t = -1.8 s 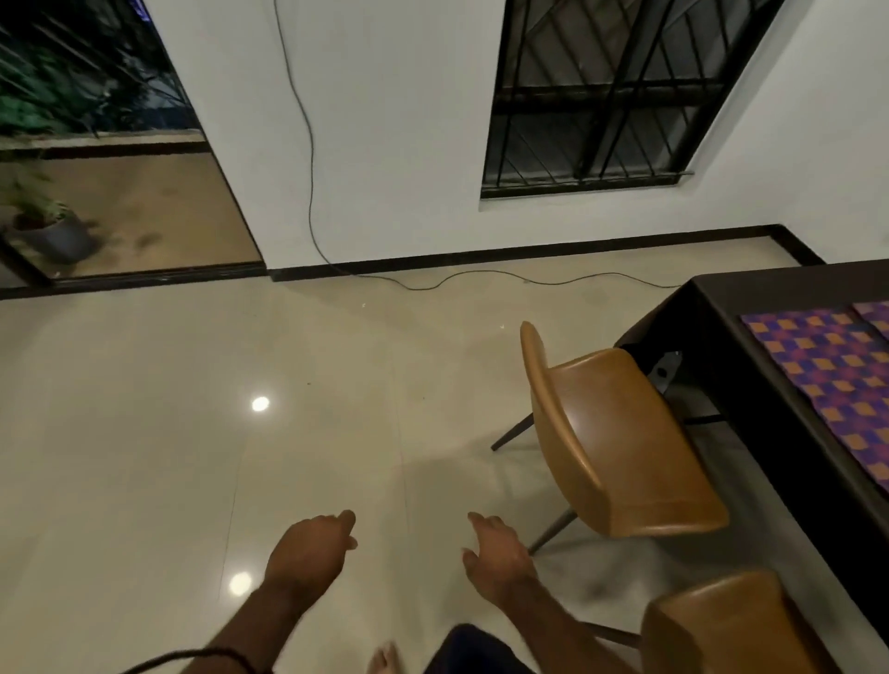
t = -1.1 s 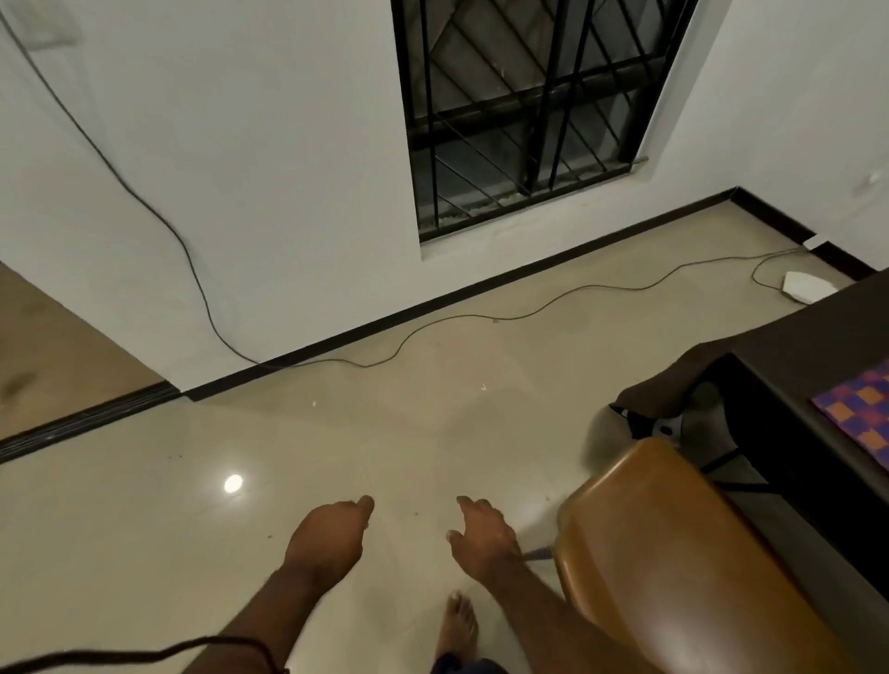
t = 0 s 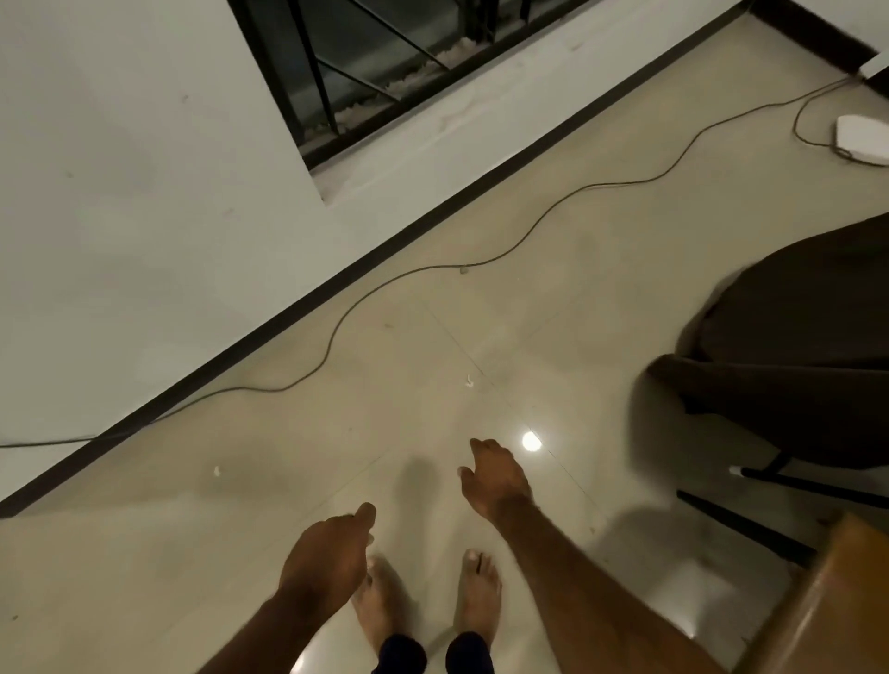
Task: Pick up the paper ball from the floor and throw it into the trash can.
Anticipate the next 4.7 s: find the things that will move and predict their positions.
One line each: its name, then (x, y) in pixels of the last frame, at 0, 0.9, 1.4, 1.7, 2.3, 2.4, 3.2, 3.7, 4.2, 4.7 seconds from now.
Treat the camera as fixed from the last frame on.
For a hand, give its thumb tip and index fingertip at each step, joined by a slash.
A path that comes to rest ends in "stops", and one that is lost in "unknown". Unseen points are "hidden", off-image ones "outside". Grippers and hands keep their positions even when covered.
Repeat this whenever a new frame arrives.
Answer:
tiny white paper scrap: (471, 384) hidden hidden (439, 445) (377, 455) (370, 460) hidden hidden hidden hidden
left hand: (359, 533)/(370, 524) (428, 441)/(435, 435) (441, 430)/(444, 419) (433, 440)/(430, 424) (369, 462)/(372, 460) (358, 468)/(362, 467) (275, 506)/(279, 508) (258, 500)/(260, 504) (303, 509)/(315, 505) (429, 488)/(446, 491)
right hand: (466, 459)/(477, 435) (476, 391)/(468, 373) (470, 416)/(460, 408) (437, 443)/(440, 424) (379, 455)/(384, 438) (369, 462)/(372, 443) (251, 468)/(227, 456) (256, 467)/(250, 471) (326, 486)/(313, 473) (446, 493)/(446, 462)

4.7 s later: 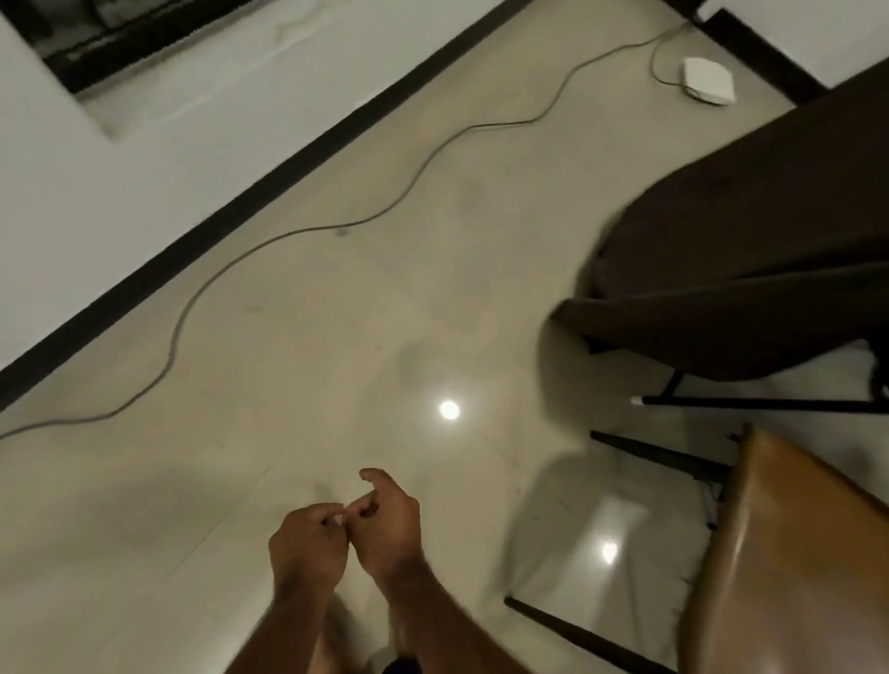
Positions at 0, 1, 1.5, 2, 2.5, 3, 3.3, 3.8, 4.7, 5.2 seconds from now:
left hand: (334, 524)/(358, 524) (516, 444)/(514, 460) unknown
right hand: (359, 524)/(357, 480) (527, 457)/(530, 427) unknown

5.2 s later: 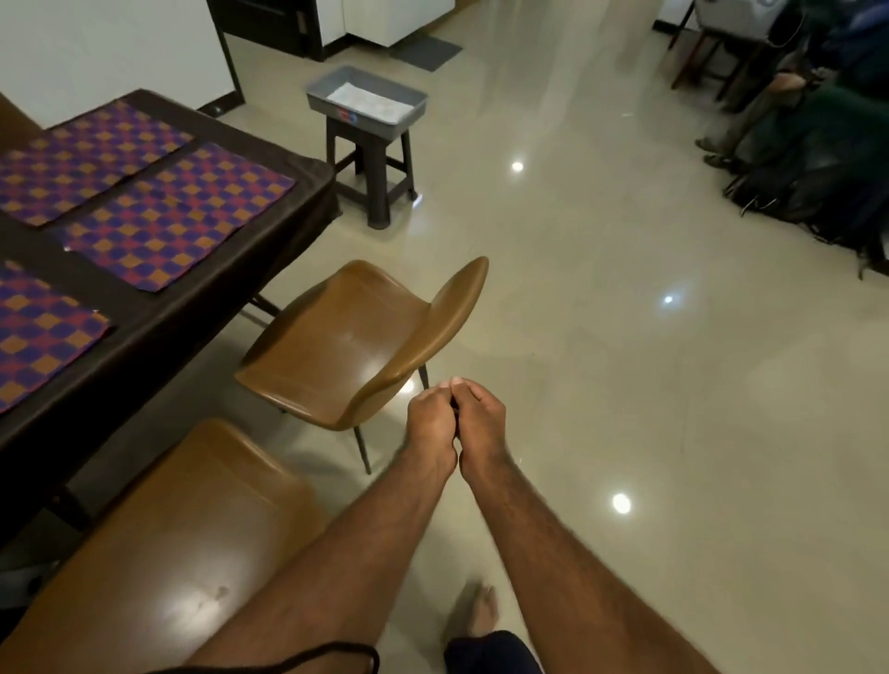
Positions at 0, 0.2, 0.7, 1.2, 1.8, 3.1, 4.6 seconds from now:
small white crumpled paper ball: hidden hidden hidden hidden (445, 80) (233, 16) hidden
left hand: (455, 392)/(473, 396) (505, 346)/(522, 349) (567, 240)/(582, 240) (518, 142)/(527, 139) (437, 71)/(444, 67) (224, 7)/(230, 7) (198, 117)/(204, 119)
right hand: (450, 390)/(437, 397) (502, 345)/(491, 349) (560, 242)/(552, 244) (515, 141)/(513, 142) (440, 73)/(437, 68) (227, 2)/(225, 4) (203, 120)/(199, 118)

